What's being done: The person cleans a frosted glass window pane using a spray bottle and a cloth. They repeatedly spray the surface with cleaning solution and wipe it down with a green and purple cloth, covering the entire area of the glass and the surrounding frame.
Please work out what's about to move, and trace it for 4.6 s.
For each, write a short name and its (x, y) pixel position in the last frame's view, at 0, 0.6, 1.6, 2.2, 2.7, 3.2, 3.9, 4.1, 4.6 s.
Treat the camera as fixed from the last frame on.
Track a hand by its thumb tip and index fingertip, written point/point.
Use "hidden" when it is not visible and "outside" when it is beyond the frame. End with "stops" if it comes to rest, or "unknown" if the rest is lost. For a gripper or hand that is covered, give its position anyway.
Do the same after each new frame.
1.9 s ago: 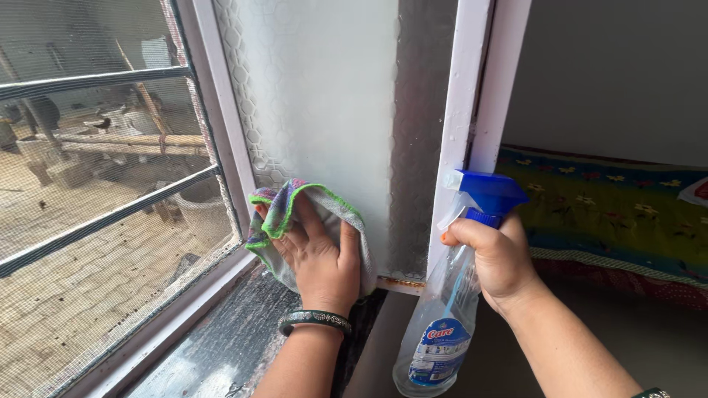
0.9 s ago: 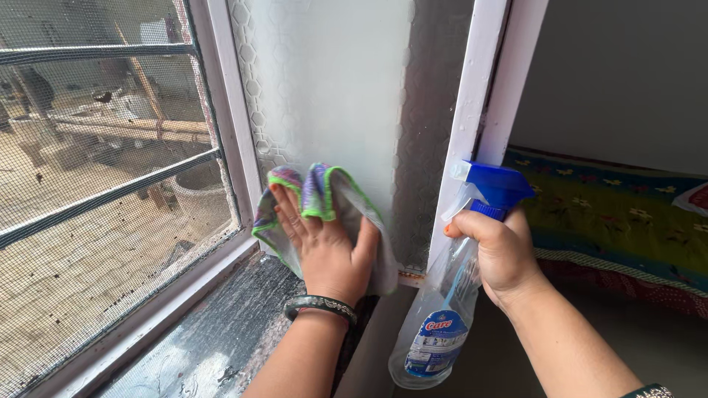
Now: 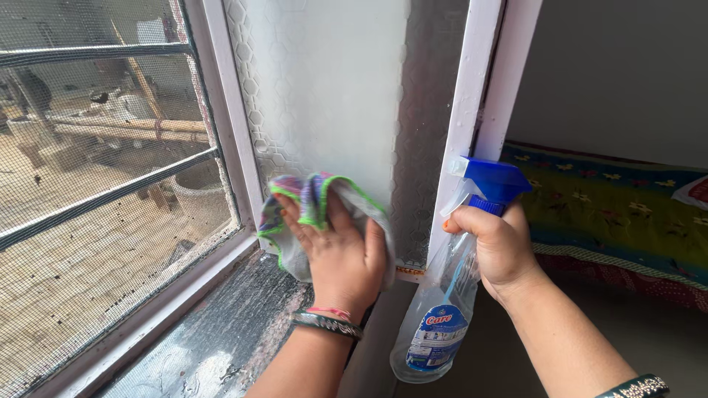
green-edged purple and grey cloth: (324, 227) (371, 208) (375, 214) (314, 221) (384, 222) (379, 222) (421, 53) outside outside
clear spray bottle with blue nozzle: (454, 274) (452, 273) (456, 270) (457, 271) (457, 273) (460, 277) (591, 220) (636, 152) outside
left hand: (376, 221)/(322, 179) (401, 227)/(387, 193) (413, 241)/(408, 186) (352, 209)/(296, 175) (424, 250)/(428, 208) (425, 250)/(428, 203) (494, 39)/outside outside outside
right hand: (456, 217)/(452, 201) (454, 214)/(451, 200) (453, 212)/(452, 199) (455, 218)/(453, 203) (456, 217)/(453, 195) (452, 222)/(450, 212) (568, 134)/(572, 115) (598, 39)/(605, 22) outside

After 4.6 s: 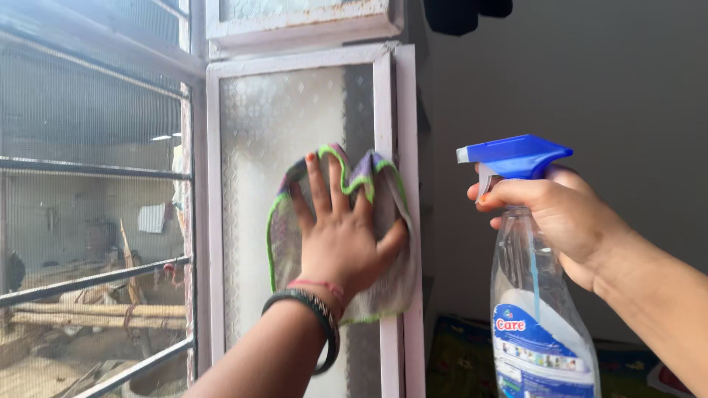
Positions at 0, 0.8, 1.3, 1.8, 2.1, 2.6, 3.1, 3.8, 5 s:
green-edged purple and grey cloth: (341, 235) (301, 188) (256, 172) (248, 171) (226, 145) (243, 104) (334, 122) (217, 198) (256, 295)
clear spray bottle with blue nozzle: (531, 282) (504, 237) (462, 243) (483, 195) (499, 133) (479, 127) (445, 174) (407, 231) (410, 302)
left hand: (399, 223)/(360, 171) (337, 170)/(312, 119) (292, 149)/(272, 126) (282, 137)/(244, 90) (256, 125)/(238, 67) (283, 58)/(246, 7) (382, 109)/(377, 59) (221, 180)/(200, 143) (301, 285)/(276, 236)
right hand: (490, 194)/(480, 184) (460, 145)/(456, 147) (413, 175)/(410, 168) (404, 122)/(413, 113) (422, 55)/(442, 70) (403, 49)/(420, 56) (392, 100)/(390, 104) (385, 157)/(379, 156) (391, 215)/(388, 205)

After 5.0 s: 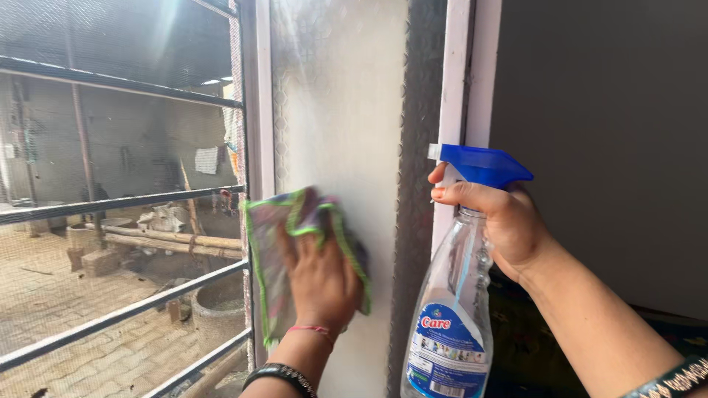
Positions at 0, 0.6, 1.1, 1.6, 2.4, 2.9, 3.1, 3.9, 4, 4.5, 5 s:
green-edged purple and grey cloth: (303, 260) (334, 111) (287, 208) (325, 323) (288, 163) (277, 215) (279, 246) (276, 309) (272, 284) (274, 194) (268, 228)
clear spray bottle with blue nozzle: (459, 282) (465, 289) (457, 289) (453, 291) (451, 283) (447, 284) (445, 288) (441, 296) (442, 300) stops
left hand: (345, 253)/(322, 204) (385, 100)/(352, 39) (327, 194)/(296, 150) (368, 342)/(372, 297) (297, 142)/(271, 106) (276, 182)/(259, 165) (275, 217)/(260, 196) (281, 287)/(257, 256) (278, 269)/(253, 242) (275, 160)/(259, 133) (264, 202)/(263, 187)
right hand: (444, 192)/(440, 180) (446, 201)/(442, 191) (441, 202)/(436, 192) (438, 206)/(431, 196) (439, 210)/(429, 199) (448, 204)/(440, 188) (449, 210)/(444, 194) (445, 221)/(438, 209) (445, 224)/(439, 213) (441, 231)/(434, 218) (442, 233)/(434, 219)

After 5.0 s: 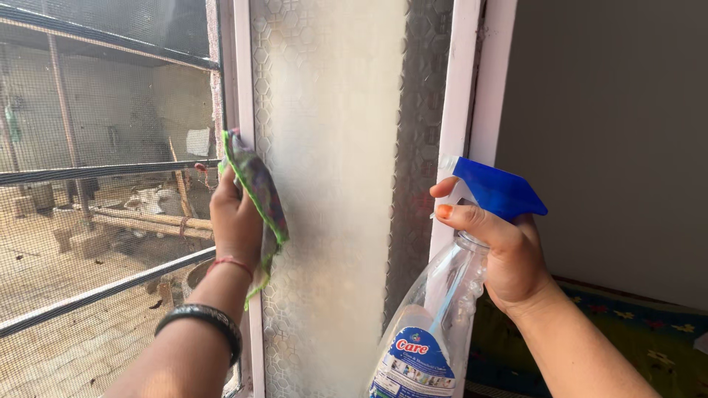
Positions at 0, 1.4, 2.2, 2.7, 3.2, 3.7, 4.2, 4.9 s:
green-edged purple and grey cloth: (257, 205) outside outside outside outside outside outside (310, 195)
clear spray bottle with blue nozzle: (446, 293) (597, 165) outside outside (573, 35) (530, 63) (480, 98) (489, 125)
left hand: (252, 175)/(252, 158) outside outside outside outside outside outside (358, 215)/(363, 166)
right hand: (451, 212)/(442, 195) (567, 122)/(558, 108) outside outside outside outside outside (508, 8)/outside

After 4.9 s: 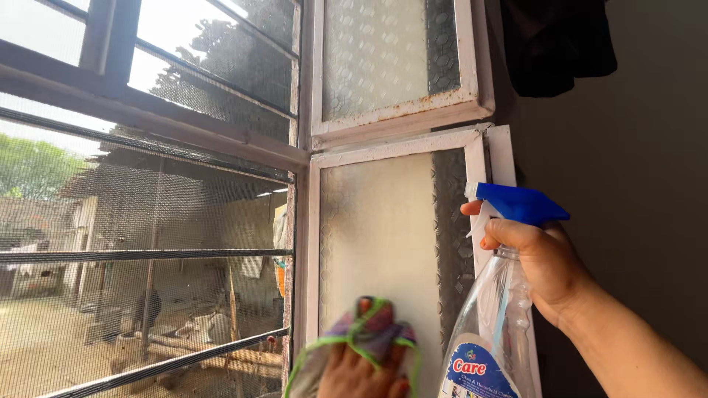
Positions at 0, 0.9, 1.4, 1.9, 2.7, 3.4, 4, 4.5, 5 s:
green-edged purple and grey cloth: (357, 348) (328, 278) (363, 322) (375, 230) (380, 365) (373, 284) (341, 314) (397, 341) (370, 309)
clear spray bottle with blue nozzle: (494, 304) (496, 296) (504, 301) (500, 287) (510, 324) (507, 346) (511, 363) (513, 361) (509, 380)
left hand: (399, 368)/(401, 323) (362, 278)/(344, 237) (386, 350)/(396, 310) (410, 200)/(374, 166) (399, 361)/(392, 314) (412, 253)/(386, 225) (362, 297)/(350, 262) (435, 329)/(415, 289) (395, 295)/(390, 262)
right hand: (491, 229)/(472, 216) (491, 230)/(472, 216) (497, 236)/(478, 223) (497, 248)/(477, 228) (484, 286)/(470, 271) (488, 327)/(484, 303) (490, 324)/(478, 308) (496, 332)/(491, 319) (495, 346)/(481, 334)

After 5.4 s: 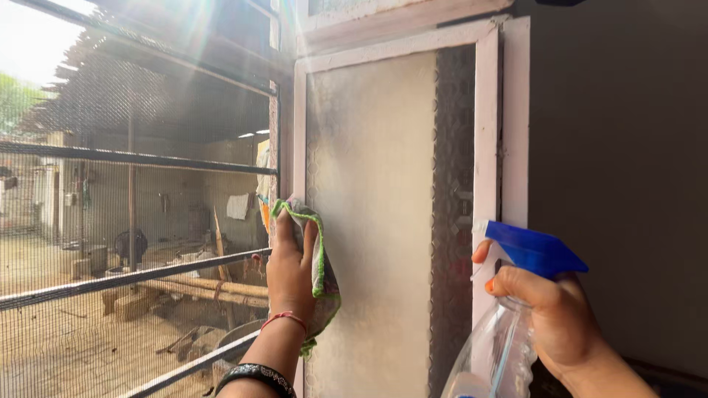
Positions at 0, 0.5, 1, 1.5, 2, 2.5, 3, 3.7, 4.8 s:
green-edged purple and grey cloth: (310, 271) (307, 296) (316, 335) (312, 367) (306, 385) (311, 388) (310, 384) (313, 379) outside
clear spray bottle with blue nozzle: (507, 321) (507, 336) (516, 375) outside outside outside outside outside outside
left hand: (312, 222)/(287, 206) (307, 248)/(297, 232) (315, 294)/(295, 273) (309, 334)/(290, 308) (305, 351)/(283, 324) (309, 352)/(290, 325) (307, 350)/(290, 323) (312, 345)/(294, 317) (309, 373)/(295, 351)
right hand: (501, 279)/(486, 260) (503, 280)/(486, 265) (502, 346)/(479, 309) (504, 385)/(487, 340) (501, 377)/(482, 344) (502, 376)/(481, 346) (502, 380)/(483, 347) outside/(483, 365) outside/(490, 370)

